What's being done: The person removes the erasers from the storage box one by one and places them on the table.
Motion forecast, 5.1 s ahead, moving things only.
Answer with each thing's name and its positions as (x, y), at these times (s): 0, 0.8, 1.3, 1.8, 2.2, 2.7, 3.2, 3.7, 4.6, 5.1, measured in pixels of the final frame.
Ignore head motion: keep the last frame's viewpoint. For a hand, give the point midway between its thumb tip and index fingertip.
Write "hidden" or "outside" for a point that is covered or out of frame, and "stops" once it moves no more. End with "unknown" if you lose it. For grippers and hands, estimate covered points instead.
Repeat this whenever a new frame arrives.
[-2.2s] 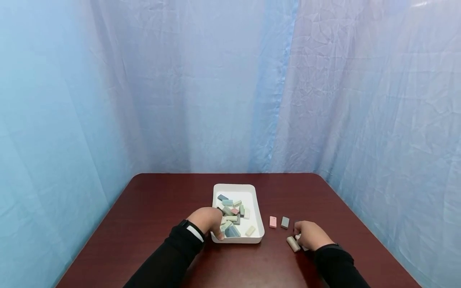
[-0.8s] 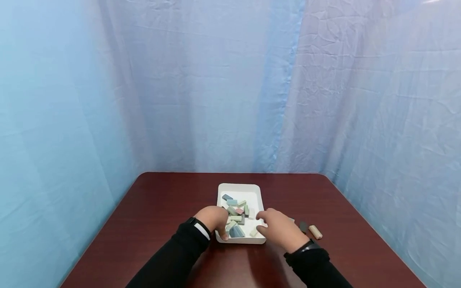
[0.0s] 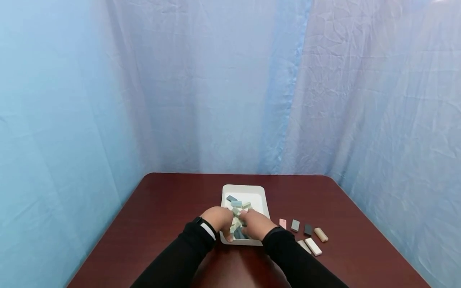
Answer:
pale green eraser: hidden hidden hidden hidden hidden (282, 207) (308, 205) (306, 216) stops
right hand: (244, 227) (241, 223) (244, 224) (249, 225) (254, 224) (281, 208) (308, 205) (307, 215) (308, 218) (307, 219)

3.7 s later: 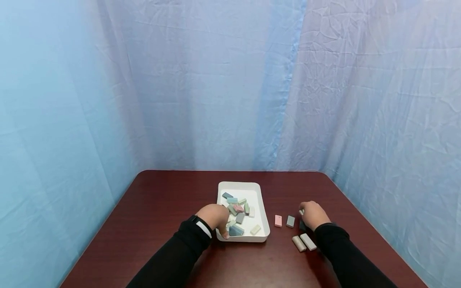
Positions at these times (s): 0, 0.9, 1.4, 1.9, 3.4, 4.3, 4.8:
cream eraser: (256, 230) (256, 230) (256, 230) (256, 230) hidden (266, 225) (279, 241)
right hand: (302, 211) (303, 214) (303, 215) (298, 209) (254, 229) (265, 226) (277, 241)

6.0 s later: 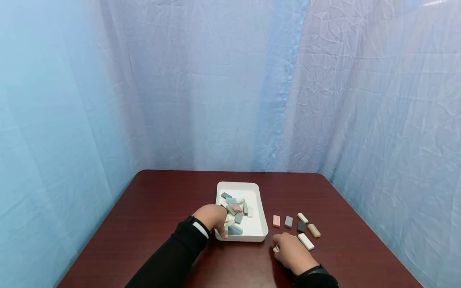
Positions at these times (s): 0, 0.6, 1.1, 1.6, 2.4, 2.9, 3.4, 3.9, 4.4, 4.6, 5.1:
blue eraser: (237, 230) (237, 230) (237, 230) (234, 227) (239, 222) (252, 221) (281, 221) (301, 234) (304, 237) (306, 240) (311, 246)
right hand: (276, 251) (266, 227) (240, 223) (234, 230) (239, 223) (249, 219) (277, 223) (294, 236) (301, 239) (301, 240) (310, 247)

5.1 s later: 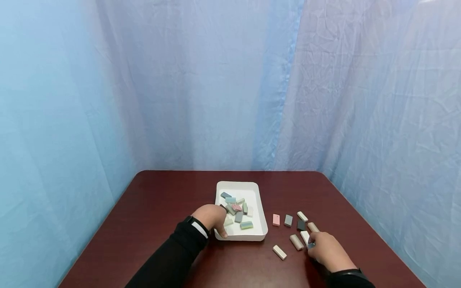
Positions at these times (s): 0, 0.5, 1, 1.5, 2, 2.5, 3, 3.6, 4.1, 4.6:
blue eraser: (311, 246) (309, 253) (312, 255) stops
right hand: (309, 246) (310, 252) (293, 233) (236, 227) (231, 226) (242, 226) (246, 229) (289, 212) (328, 234) unknown

